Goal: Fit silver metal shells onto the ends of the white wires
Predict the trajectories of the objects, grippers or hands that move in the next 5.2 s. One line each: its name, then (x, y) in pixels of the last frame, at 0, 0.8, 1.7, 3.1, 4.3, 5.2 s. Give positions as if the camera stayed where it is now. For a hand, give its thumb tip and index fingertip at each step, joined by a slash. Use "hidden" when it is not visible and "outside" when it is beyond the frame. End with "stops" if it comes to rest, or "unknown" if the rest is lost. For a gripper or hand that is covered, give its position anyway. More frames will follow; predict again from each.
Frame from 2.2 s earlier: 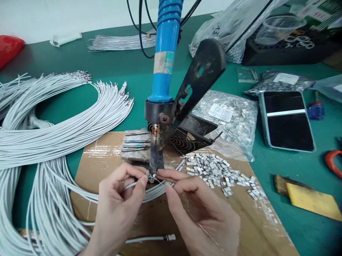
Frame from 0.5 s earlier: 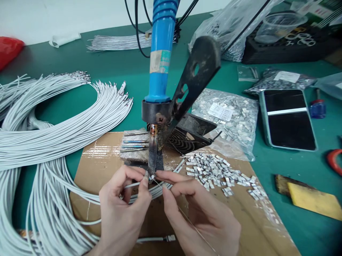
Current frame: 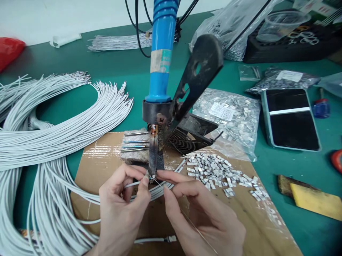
thin solder wire: (190, 222) (193, 226) (193, 225) (198, 218) (189, 222) (192, 226)
left hand: (147, 178)/(145, 185) (147, 178)/(145, 184) (149, 179)/(146, 186) (147, 180)/(150, 192) (144, 177)/(148, 186) (143, 177)/(147, 186)
right hand: (166, 189)/(168, 203) (165, 189)/(165, 202) (166, 188)/(167, 200) (192, 188)/(186, 200) (171, 193)/(173, 210) (168, 192)/(169, 206)

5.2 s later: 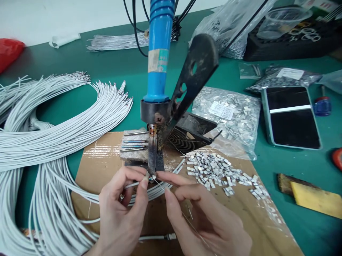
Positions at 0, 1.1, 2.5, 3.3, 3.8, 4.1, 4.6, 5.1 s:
white wire with metal end: (132, 185) (133, 198) (140, 233) (159, 234) (159, 234) hidden hidden hidden
white wire with metal end: hidden hidden hidden hidden hidden hidden (149, 222) (149, 234)
thin solder wire: (191, 225) (203, 229) (253, 255) (294, 251) outside outside outside outside
small silver connector shell: hidden hidden hidden (228, 207) (228, 207) (238, 209) (218, 204) (180, 232)
left hand: (143, 176)/(147, 186) (149, 186)/(148, 198) (157, 226)/(160, 240) (104, 202)/(107, 200) (100, 210)/(110, 209) unknown
right hand: (168, 191)/(169, 205) (178, 191)/(181, 202) (238, 208)/(188, 205) (275, 202)/(230, 189) (283, 208)/(231, 196) (234, 201)/(227, 203) (219, 201)/(218, 205) (179, 224)/(175, 233)

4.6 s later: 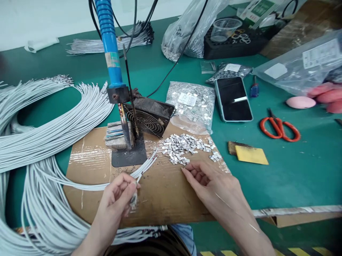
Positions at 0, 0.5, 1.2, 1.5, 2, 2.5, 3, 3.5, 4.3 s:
white wire with metal end: (132, 190) (132, 196) (128, 201) (129, 201) (125, 194) stops
thin solder wire: (229, 207) (193, 204) (186, 202) (186, 207) (164, 212) (176, 203) (180, 204) (182, 197) (169, 203)
small silver connector shell: (182, 167) (150, 184) (148, 196) (148, 195) (141, 185) (143, 188) (144, 185) (146, 184) (143, 180)
left hand: (139, 178)/(138, 190) (140, 181)/(144, 191) (143, 190)/(138, 205) (145, 187)/(138, 205) (143, 178)/(139, 187) (146, 181)/(138, 190) (147, 183)/(139, 190) (145, 179)/(138, 187) (147, 178)/(139, 187)
right hand: (186, 168)/(187, 172) (153, 184)/(151, 193) (143, 191)/(142, 198) (146, 191)/(144, 199) (145, 189)/(138, 192) (144, 185)/(137, 186) (146, 183)/(143, 192) (148, 180)/(144, 179) (156, 189)/(145, 186)

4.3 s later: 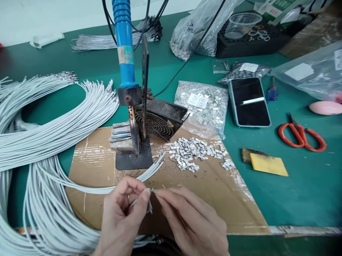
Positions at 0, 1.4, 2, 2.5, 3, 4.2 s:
white wire with metal end: (134, 203) (135, 198) (130, 183) (124, 176) (121, 173) (119, 169)
thin solder wire: (181, 217) (199, 210) (197, 201) (178, 192) (173, 188) (172, 184)
small silver connector shell: (152, 191) (156, 188) (150, 173) (143, 163) (141, 160) (138, 158)
left hand: (156, 186)/(147, 196) (152, 187)/(151, 195) (147, 174)/(143, 181) (141, 164)/(138, 171) (137, 162)/(134, 168) (134, 159)/(132, 162)
right hand: (164, 199)/(154, 195) (158, 183)/(154, 181) (180, 172)/(179, 192) (157, 171)/(159, 182) (155, 168)/(157, 180) (152, 164)/(154, 175)

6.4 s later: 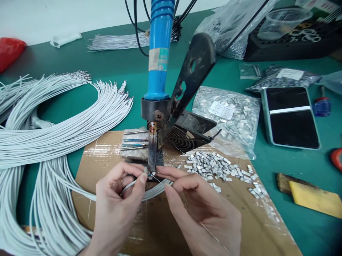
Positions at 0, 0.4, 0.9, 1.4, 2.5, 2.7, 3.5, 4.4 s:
right hand: (167, 183)/(169, 199) (165, 181)/(167, 198) (165, 182)/(167, 198) (164, 184)/(165, 195) (163, 182)/(165, 195) (162, 183)/(164, 194) (162, 182)/(162, 194) (161, 184)/(161, 196)

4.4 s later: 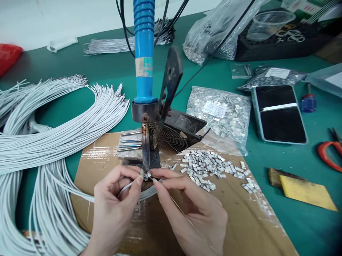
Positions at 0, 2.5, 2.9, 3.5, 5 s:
white wire with metal end: (126, 187) outside hidden hidden hidden
thin solder wire: (186, 217) outside outside (200, 215) (192, 226)
small silver connector shell: (148, 175) (194, 255) hidden hidden hidden
yellow sponge: (308, 193) (300, 188) (271, 189) (149, 181) (314, 191)
left hand: (143, 177)/(142, 182) (171, 248)/outside (159, 247)/outside (136, 180)/(138, 173) (114, 203)/(120, 203)
right hand: (157, 182)/(156, 194) (303, 187)/(323, 196) (285, 190)/(304, 190) (162, 182)/(161, 181) unknown

